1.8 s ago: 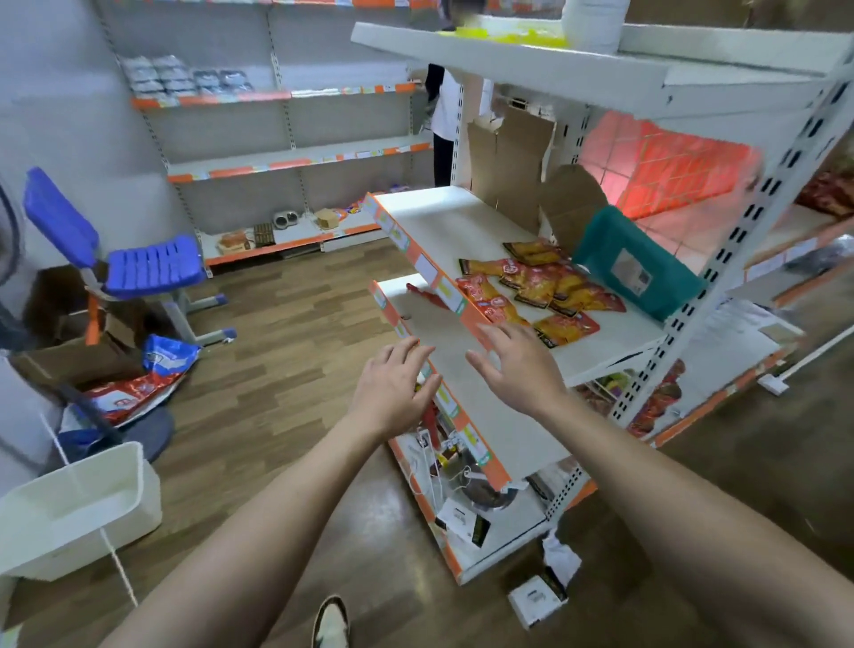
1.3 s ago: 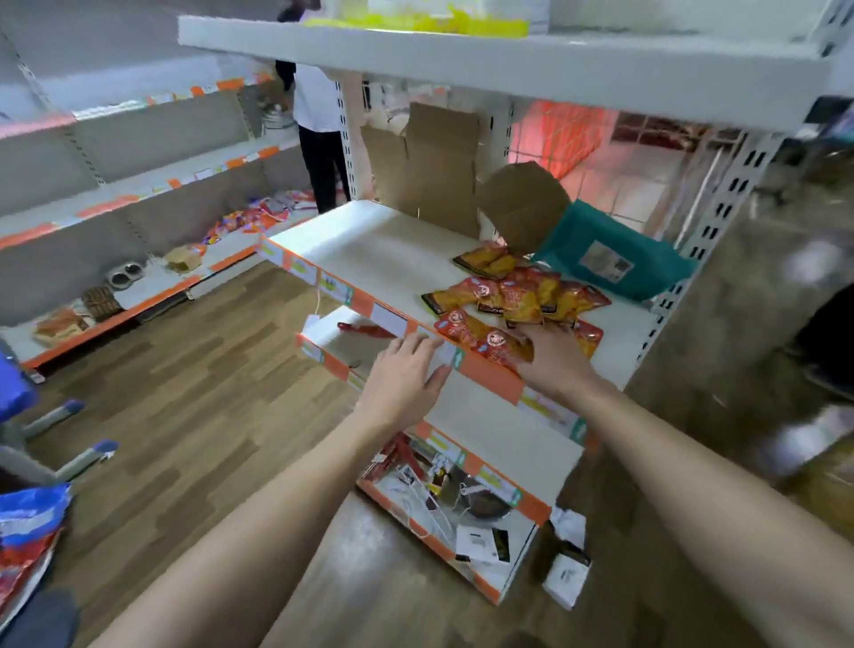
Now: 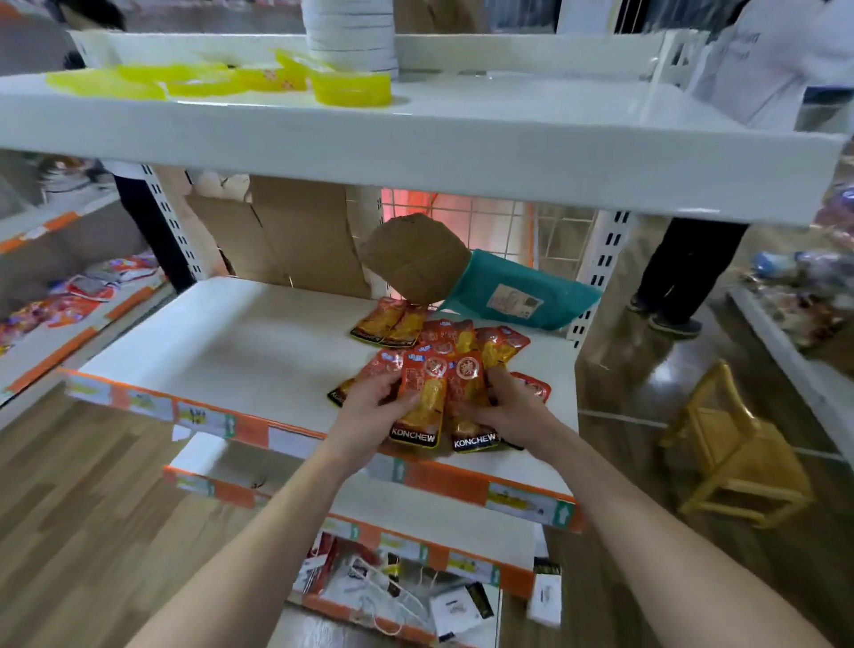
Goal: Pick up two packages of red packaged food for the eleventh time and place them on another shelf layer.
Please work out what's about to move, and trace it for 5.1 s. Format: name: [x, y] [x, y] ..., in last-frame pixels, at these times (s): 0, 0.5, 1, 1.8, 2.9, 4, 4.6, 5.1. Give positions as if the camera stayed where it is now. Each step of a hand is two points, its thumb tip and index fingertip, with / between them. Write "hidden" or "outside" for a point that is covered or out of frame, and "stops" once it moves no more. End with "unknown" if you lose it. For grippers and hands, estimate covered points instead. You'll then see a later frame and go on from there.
red KONCHEW snack packet: [420, 398] [435, 397] [518, 419] outside hidden hidden hidden hidden
red KONCHEW snack packet: [470, 401] [480, 394] [575, 439] outside hidden hidden hidden hidden
left hand: [419, 398]/[419, 377] [434, 408]/[425, 373] [511, 435]/[509, 390] outside unknown
right hand: [455, 406]/[467, 378] [464, 398]/[475, 380] [564, 460]/[582, 436] outside unknown

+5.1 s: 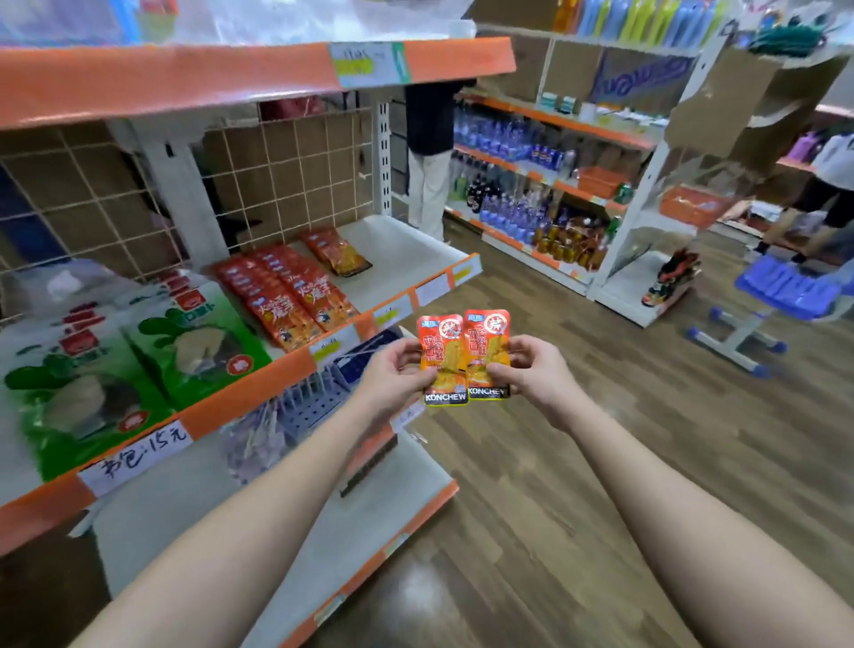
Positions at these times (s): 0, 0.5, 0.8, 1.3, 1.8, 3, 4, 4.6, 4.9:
red KONCHEW snack packet: [443, 358] [385, 261] [350, 245] [347, 255] [350, 263] [337, 244] stops
red KONCHEW snack packet: [487, 354] [422, 254] [394, 230] [378, 232] [377, 235] [359, 263] stops
left hand: [433, 378]/[431, 353] [383, 272]/[367, 226] [354, 252]/[335, 213] [352, 259]/[326, 224] [355, 265]/[329, 231] [351, 272]/[338, 268] [346, 276]/[336, 274] [283, 306]/[249, 306] [154, 423]/[91, 421]
right hand: [489, 370]/[494, 352] [425, 268]/[426, 251] [400, 244]/[397, 229] [382, 237]/[378, 229] [381, 240]/[377, 231] [365, 265]/[362, 250] [360, 254]/[359, 235] [303, 286]/[280, 266] [181, 387]/[139, 362]

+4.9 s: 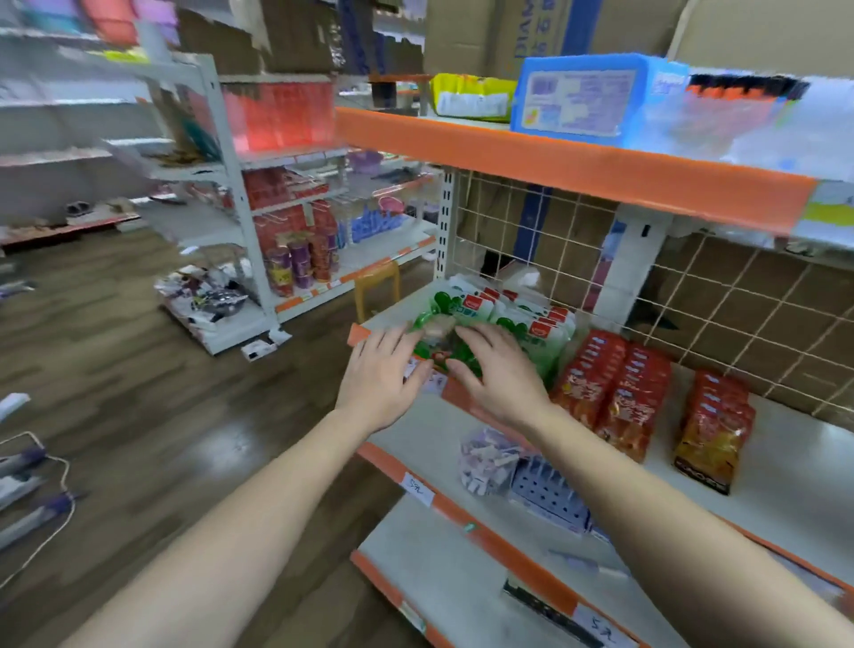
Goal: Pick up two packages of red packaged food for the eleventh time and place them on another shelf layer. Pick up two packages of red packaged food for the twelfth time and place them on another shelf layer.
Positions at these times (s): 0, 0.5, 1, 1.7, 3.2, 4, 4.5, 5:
left hand: [425, 359]/[417, 332] [235, 326]/[230, 305] [175, 290]/[168, 280] [130, 229]/[123, 222] [109, 158]/[113, 157] [136, 148]/[144, 151] [145, 154]/[158, 157] [148, 149]/[153, 146]
right hand: [451, 356]/[459, 327] [255, 322]/[269, 295] [190, 287]/[200, 272] [142, 228]/[149, 219] [128, 149]/[137, 154] [161, 151]/[172, 151] [170, 157]/[186, 148] [169, 155]/[180, 149]

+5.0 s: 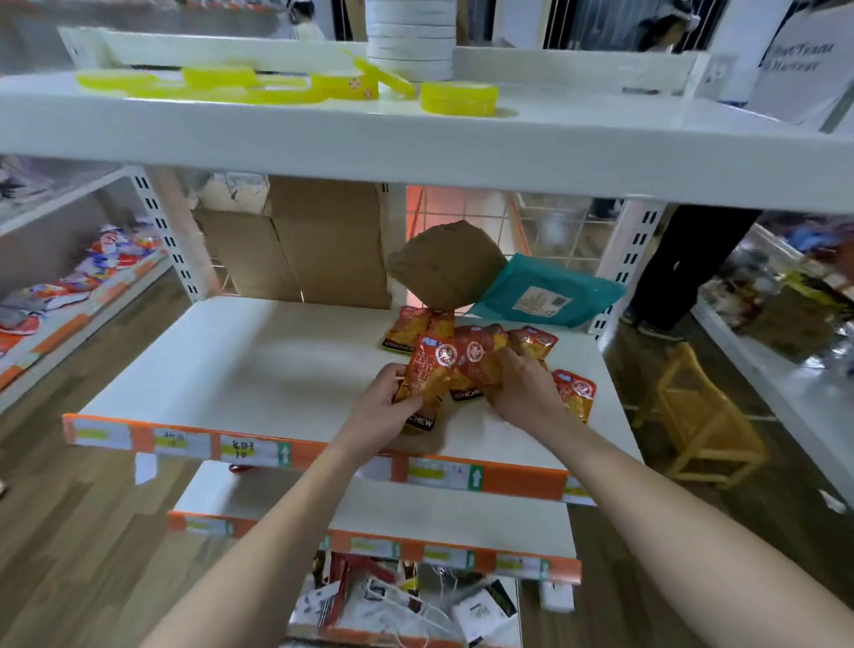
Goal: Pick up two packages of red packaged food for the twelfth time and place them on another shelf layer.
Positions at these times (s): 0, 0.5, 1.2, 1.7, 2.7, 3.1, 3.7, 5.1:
red KONCHEW snack packet: [427, 382] [433, 388] [605, 415] outside outside outside hidden hidden
red KONCHEW snack packet: [479, 358] [491, 397] [672, 453] outside outside hidden hidden outside
left hand: [421, 395]/[417, 375] [431, 404]/[427, 384] [586, 439]/[592, 406] outside outside outside unknown
right hand: [493, 381]/[498, 347] [481, 414]/[494, 383] [666, 478]/[678, 448] outside outside unknown

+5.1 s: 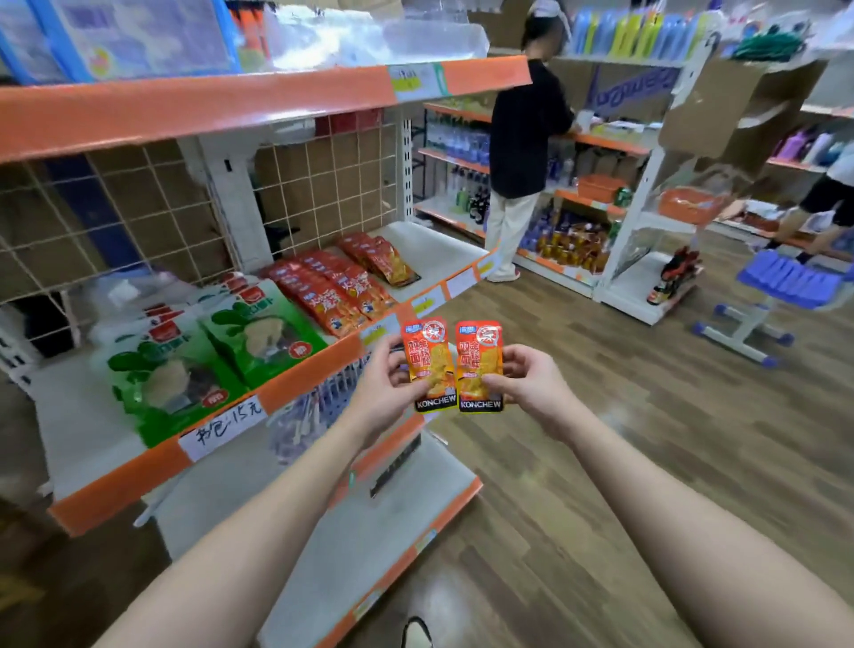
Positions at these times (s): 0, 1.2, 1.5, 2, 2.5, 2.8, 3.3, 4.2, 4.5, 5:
red KONCHEW snack packet: [430, 366] [404, 251] [409, 256] [418, 254] [403, 241] [403, 241] [403, 241] [403, 241] [403, 241] hidden
red KONCHEW snack packet: [479, 366] [428, 229] [431, 231] [433, 230] [418, 245] [413, 261] [412, 267] [427, 251] [427, 251] hidden
left hand: [434, 384]/[413, 339] [401, 262]/[380, 234] [403, 265]/[374, 242] [400, 256]/[376, 239] [388, 277]/[375, 273] [386, 279]/[373, 270] [386, 281]/[373, 272] [364, 296]/[338, 297] [295, 359]/[253, 358] outside
right hand: [484, 381]/[487, 365] [429, 234]/[428, 230] [429, 240]/[425, 238] [428, 234]/[426, 236] [418, 250]/[416, 246] [414, 266]/[409, 257] [413, 269]/[400, 258] [390, 264]/[373, 251] [322, 324]/[292, 304] outside

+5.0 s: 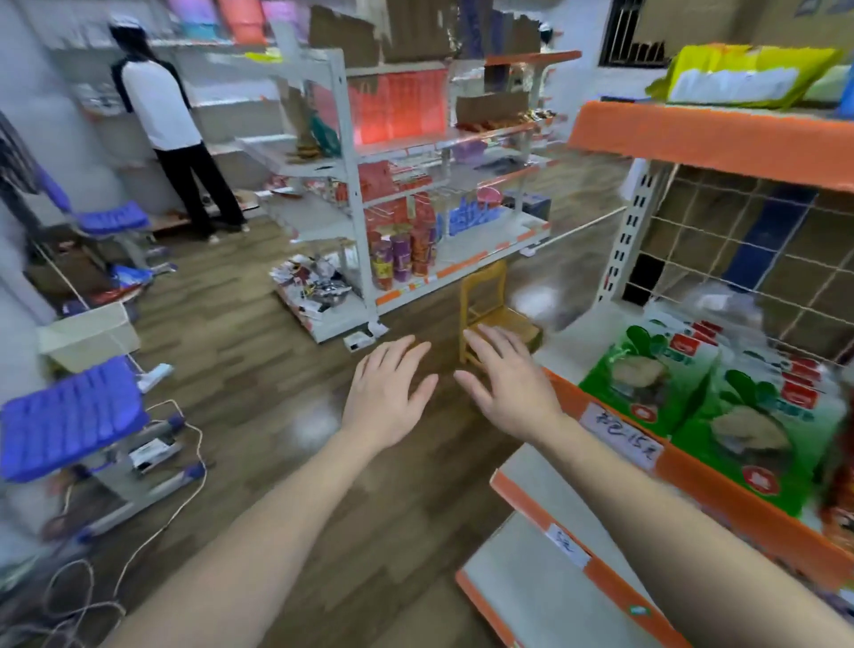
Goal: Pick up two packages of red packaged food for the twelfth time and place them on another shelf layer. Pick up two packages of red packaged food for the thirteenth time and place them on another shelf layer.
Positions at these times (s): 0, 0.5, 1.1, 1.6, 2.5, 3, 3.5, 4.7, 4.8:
left hand: [431, 373]/[422, 344] [314, 346]/[308, 325] [259, 265]/[253, 256] [229, 207]/[228, 200] [233, 163]/[235, 165] [243, 156]/[248, 160] [268, 153]/[273, 152] [305, 158]/[312, 153] [302, 157]/[309, 153]
right hand: [459, 368]/[468, 331] [326, 336]/[337, 314] [273, 260]/[284, 251] [244, 204]/[254, 196] [255, 156]/[265, 155] [291, 151]/[305, 154] [289, 157]/[310, 154] [301, 155]/[307, 154] [300, 152]/[306, 151]

